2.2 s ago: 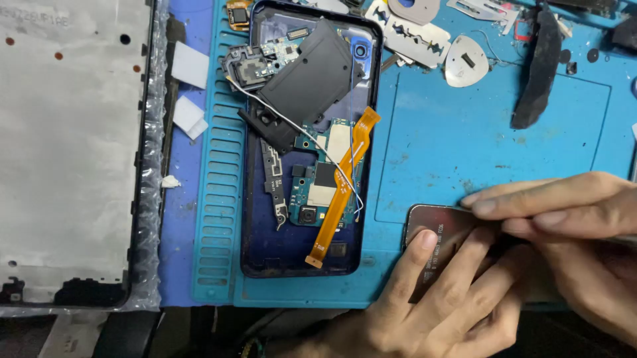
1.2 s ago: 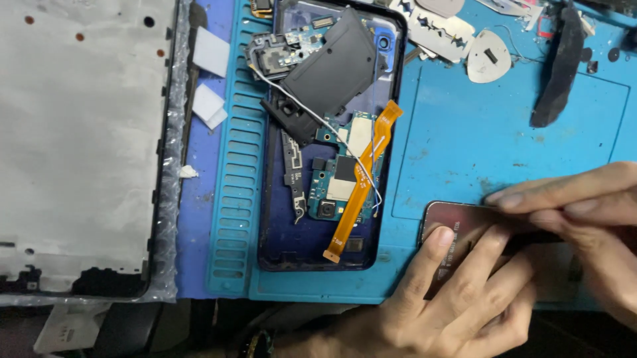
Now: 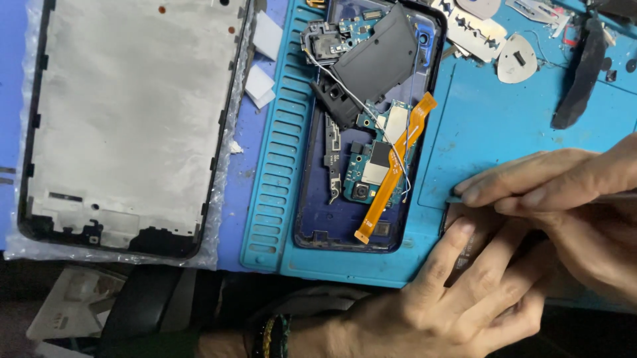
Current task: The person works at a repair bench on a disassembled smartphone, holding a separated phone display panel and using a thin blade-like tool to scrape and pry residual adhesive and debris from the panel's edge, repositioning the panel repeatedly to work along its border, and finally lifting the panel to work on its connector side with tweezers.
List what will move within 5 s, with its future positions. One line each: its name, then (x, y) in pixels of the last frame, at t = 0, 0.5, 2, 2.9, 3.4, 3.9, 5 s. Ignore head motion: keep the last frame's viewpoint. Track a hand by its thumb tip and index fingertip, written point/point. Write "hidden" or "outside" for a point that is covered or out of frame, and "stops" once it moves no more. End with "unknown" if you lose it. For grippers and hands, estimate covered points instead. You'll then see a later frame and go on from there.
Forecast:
silver-backed phone display panel: (518, 255) (521, 244) (523, 247) (523, 245) (520, 243) (528, 234) (507, 298)
thin metal scraper tool: (562, 200) (575, 169) (577, 174) (571, 173) (576, 173) (582, 173) (575, 254)
left hand: (518, 272)/(524, 270) (518, 274)/(533, 263) (520, 280)/(536, 269) (520, 280)/(530, 270) (539, 290)/(557, 264) (540, 317)/(558, 305) (596, 330)/outside
right hand: (522, 194)/(511, 214) (532, 168)/(537, 194) (524, 175)/(514, 194) (516, 179)/(498, 188) (602, 179)/(564, 184) (547, 202)/(566, 195) (531, 296)/(520, 270)

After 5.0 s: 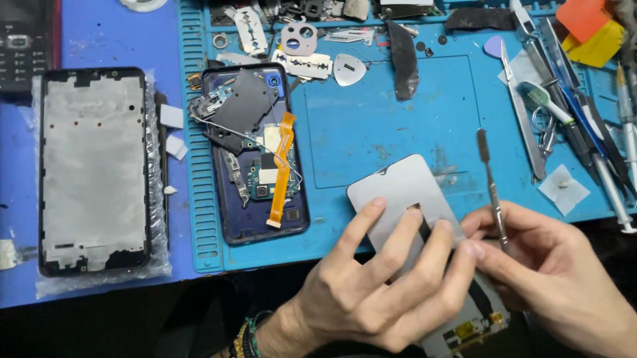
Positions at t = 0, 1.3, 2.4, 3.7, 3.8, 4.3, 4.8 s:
silver-backed phone display panel: (428, 257) (407, 260) stops
thin metal scraper tool: (495, 204) (511, 185) (515, 204) (509, 200) (512, 203) (503, 193) (501, 191)
left hand: (452, 252)/(468, 246) (425, 274)/(444, 243) (430, 265)/(443, 237) (429, 261)/(443, 239) (428, 260)/(443, 237) (429, 266)/(443, 238) (426, 269)/(441, 239)
right hand: (475, 253)/(462, 234) (483, 188)/(487, 174) (483, 202)/(467, 202) (487, 204)/(496, 190) (474, 206)/(465, 202) (466, 192)/(469, 193) (452, 187)/(455, 192)

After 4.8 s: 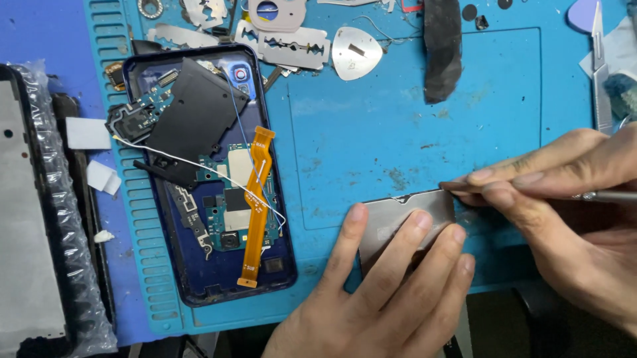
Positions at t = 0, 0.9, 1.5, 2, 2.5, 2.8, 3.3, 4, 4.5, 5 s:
thin metal scraper tool: (559, 195) (565, 193) (547, 163) (542, 171) (540, 173) (550, 171) (565, 174) (567, 171) (558, 175) (563, 171)
right hand: (487, 182)/(489, 187) (512, 184)/(537, 183) (488, 173)/(507, 166) (484, 185)/(485, 189) (480, 185)/(484, 189) (491, 180)/(477, 182) (514, 175)/(476, 184) (506, 183)/(480, 179) (512, 181)/(525, 174) (515, 174)/(527, 172)

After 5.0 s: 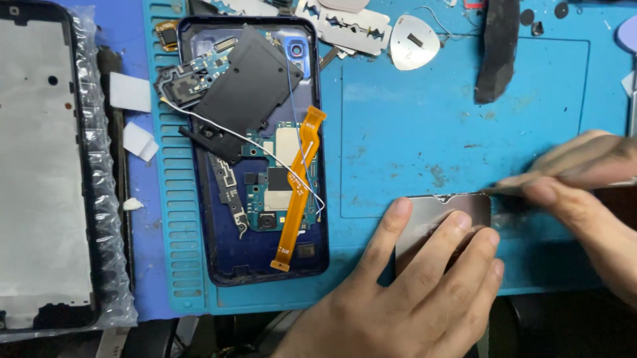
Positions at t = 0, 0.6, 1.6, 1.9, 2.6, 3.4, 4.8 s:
thin metal scraper tool: (592, 184) (577, 177) (565, 176) (557, 179) (572, 177) (576, 183) (570, 192)
right hand: (542, 183)/(555, 182) (509, 180)/(489, 191) (509, 181)/(513, 193) (501, 188)/(498, 206) (530, 180)/(536, 180) (542, 181)/(532, 191) (503, 211)/(499, 204)

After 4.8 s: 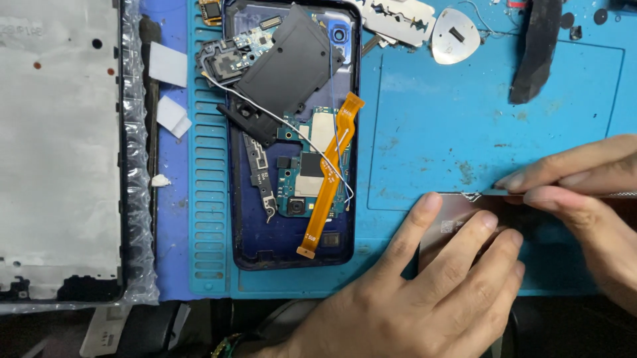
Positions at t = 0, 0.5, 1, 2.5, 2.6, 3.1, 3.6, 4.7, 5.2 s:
thin metal scraper tool: (592, 195) (590, 193) (588, 192) (596, 201) (587, 200) (590, 199) (589, 200) (581, 194) (581, 201)

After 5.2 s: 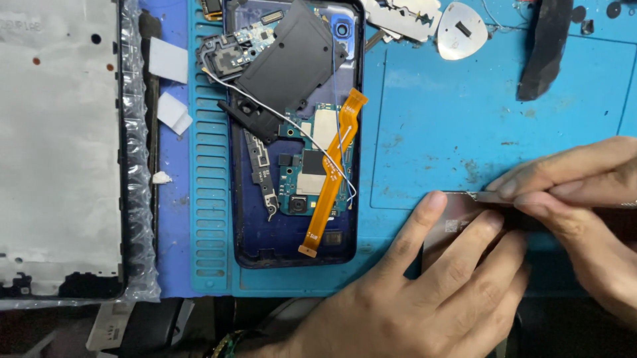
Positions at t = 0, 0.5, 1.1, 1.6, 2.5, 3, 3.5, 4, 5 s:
thin metal scraper tool: (589, 203) (589, 200) (589, 181) (572, 151) (582, 143) (583, 146) (566, 150) (573, 154) (590, 155)
right hand: (535, 198)/(539, 205) (536, 198)/(531, 204) (527, 192)/(512, 182) (511, 177)/(516, 179) (519, 166)/(528, 192) (508, 168)/(513, 185) (529, 181)/(507, 173) (544, 185)/(511, 168) (525, 168)/(513, 171)

